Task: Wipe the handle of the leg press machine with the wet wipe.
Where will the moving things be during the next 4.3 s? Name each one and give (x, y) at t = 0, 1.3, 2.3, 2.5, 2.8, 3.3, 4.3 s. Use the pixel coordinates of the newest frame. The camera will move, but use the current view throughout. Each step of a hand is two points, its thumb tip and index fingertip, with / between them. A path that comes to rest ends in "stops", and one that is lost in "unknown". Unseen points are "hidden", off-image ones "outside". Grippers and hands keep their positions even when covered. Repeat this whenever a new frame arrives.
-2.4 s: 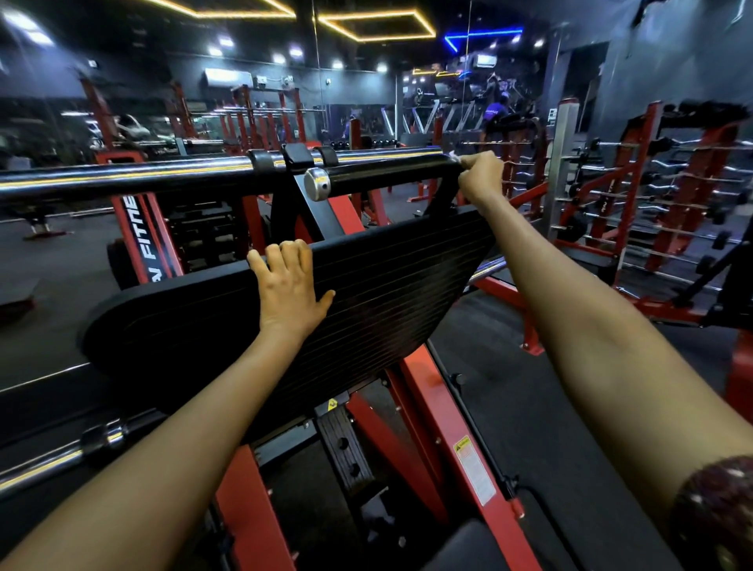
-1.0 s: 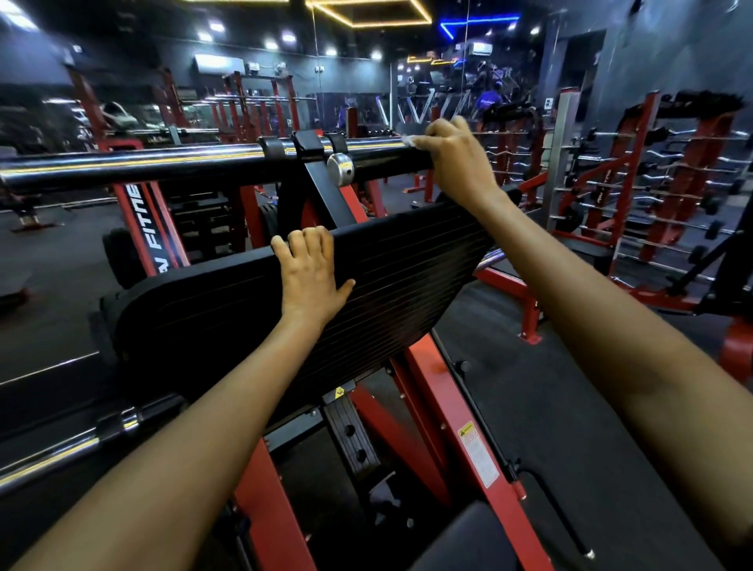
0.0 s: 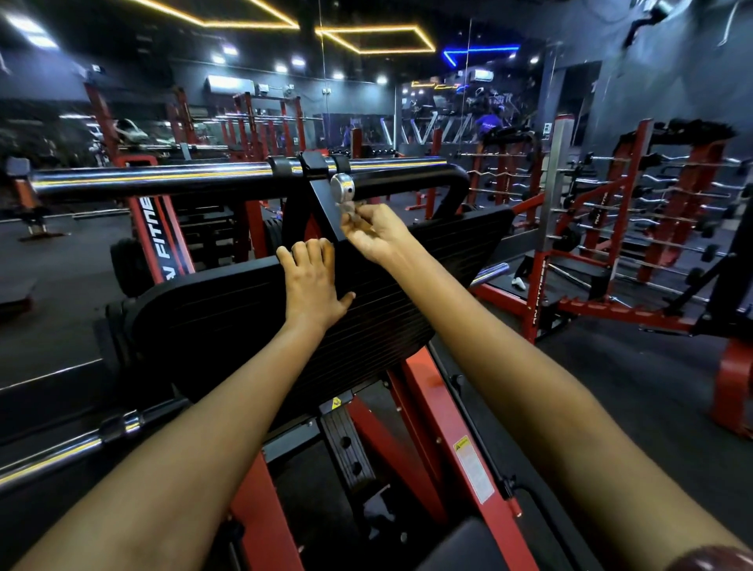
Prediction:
white wet wipe: (347, 210) (461, 164) (357, 168) (346, 167) (357, 187) (414, 467) outside
left hand: (354, 294)/(316, 246) (358, 289)/(317, 246) (364, 293)/(314, 247) (364, 295)/(315, 246) (354, 297)/(324, 240) (361, 504)/(371, 461) outside
right hand: (351, 217)/(351, 202) (475, 176)/(464, 169) (375, 176)/(367, 178) (359, 176)/(352, 172) (370, 210)/(361, 206) (425, 483)/(423, 482) outside

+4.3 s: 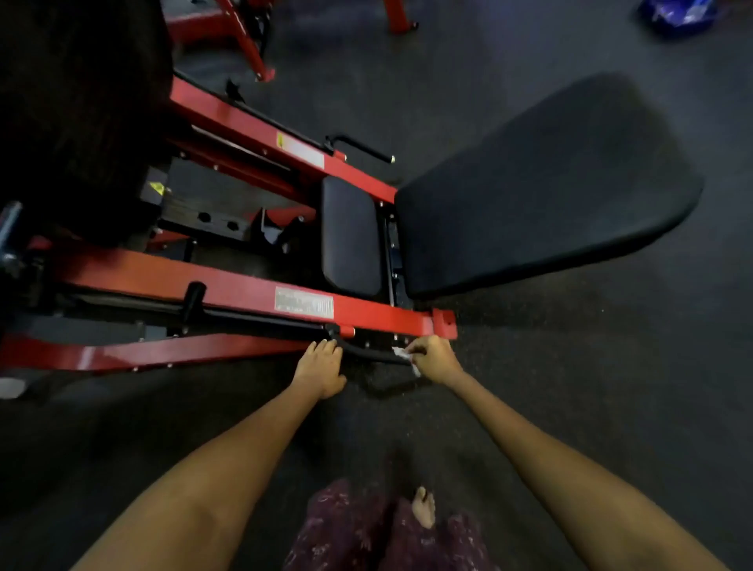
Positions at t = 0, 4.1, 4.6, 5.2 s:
white wet wipe: (405, 354) (378, 350) (374, 357) (342, 346)
right hand: (412, 355)/(408, 358) (391, 360)/(385, 355) (375, 362)/(375, 355) (346, 355)/(343, 346)

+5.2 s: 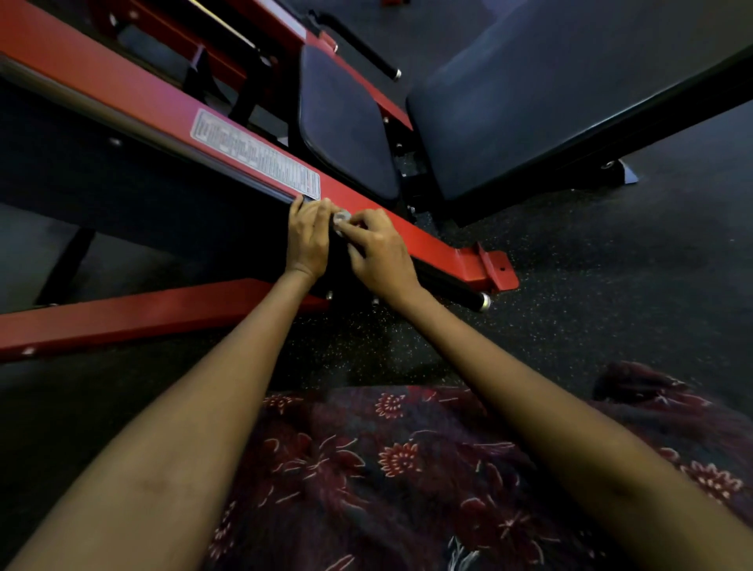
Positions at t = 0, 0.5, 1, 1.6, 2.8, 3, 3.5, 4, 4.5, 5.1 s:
white wet wipe: (341, 219) (367, 249) (385, 263) (456, 291) (465, 285) (473, 289) (488, 318) (451, 277) (400, 286) (453, 302)
left hand: (321, 201)/(337, 215) (329, 206)/(335, 224) (330, 208)/(333, 224) (334, 209)/(333, 225) (383, 227)/(368, 232) (381, 229)/(365, 243) stops
right hand: (350, 239)/(342, 222) (381, 264)/(374, 258) (402, 276)/(399, 275) (473, 314)/(463, 299) (478, 298)/(470, 287) (485, 300)/(477, 287) (494, 312)/(483, 304) (469, 290)/(460, 277) (419, 301)/(412, 288) (447, 307)/(459, 300)

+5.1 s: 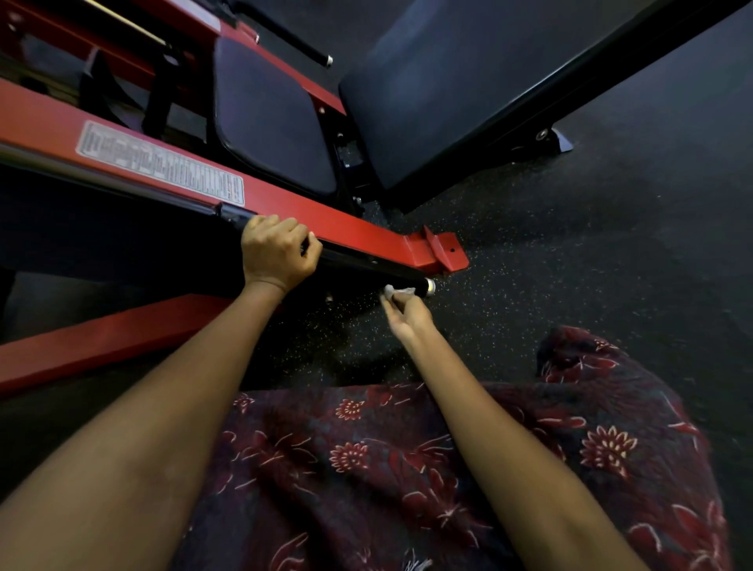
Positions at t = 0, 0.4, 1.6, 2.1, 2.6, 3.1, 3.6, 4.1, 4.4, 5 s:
white wet wipe: (397, 292) (397, 267) (388, 265) (379, 255) (568, 18) hidden hidden hidden outside outside
left hand: (306, 229)/(295, 244) (308, 228)/(297, 245) (332, 275)/(302, 246) (341, 279)/(310, 240) (437, 77)/(379, 89) unknown
right hand: (392, 297)/(401, 289) (408, 273)/(407, 272) (386, 274)/(383, 262) (389, 264)/(385, 258) (619, 5)/(589, 35) unknown

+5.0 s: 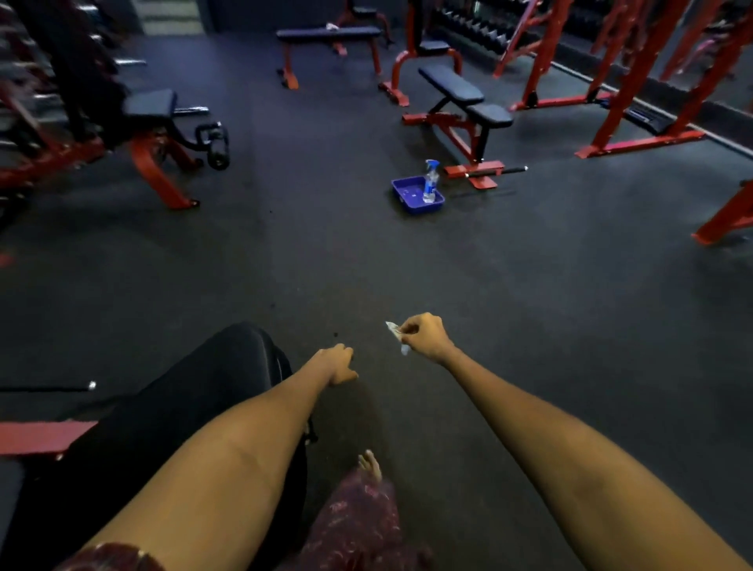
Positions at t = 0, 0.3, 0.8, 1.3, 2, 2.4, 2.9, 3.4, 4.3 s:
white wet wipe: (397, 333) (373, 253) (323, 180) (225, 180) (113, 179) (57, 196) outside outside outside
left hand: (357, 366)/(348, 350) (343, 283)/(333, 276) (306, 209)/(293, 208) (225, 211)/(206, 217) (124, 212)/(108, 225) (100, 223)/(89, 241) (50, 249)/(50, 268) (53, 275)/(63, 288) (85, 380)/(83, 395)
right hand: (401, 329)/(401, 340) (379, 251)/(383, 262) (325, 178)/(330, 183) (232, 175)/(234, 181) (112, 172)/(114, 179) (57, 189)/(57, 196) outside outside outside

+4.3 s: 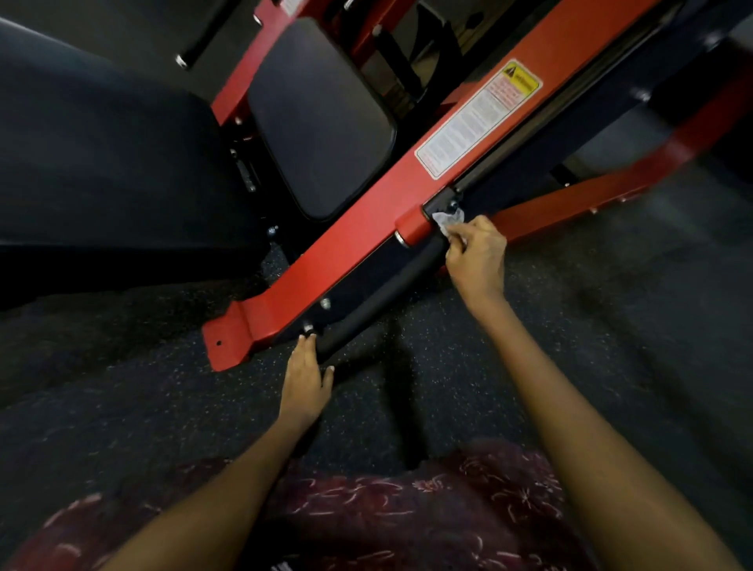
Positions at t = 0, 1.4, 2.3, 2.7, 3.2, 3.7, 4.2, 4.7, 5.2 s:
white wet wipe: (447, 221) (441, 244) (437, 228) (417, 253) (382, 282) (362, 302) (349, 318) (316, 344) (312, 356)
left hand: (331, 368)/(311, 336) (345, 371)/(306, 329) (358, 378)/(309, 345) (364, 379)/(308, 342) (368, 384)/(306, 342) (357, 387)/(305, 342) (349, 389)/(304, 342) (326, 386)/(305, 340) (309, 388)/(283, 335)
right hand: (456, 234)/(452, 221) (444, 263)/(440, 245) (452, 243)/(437, 230) (427, 277)/(409, 258) (417, 304)/(387, 287) (398, 312)/(379, 301) (367, 319)/(365, 318) (332, 345)/(337, 346) (334, 357)/(325, 352)

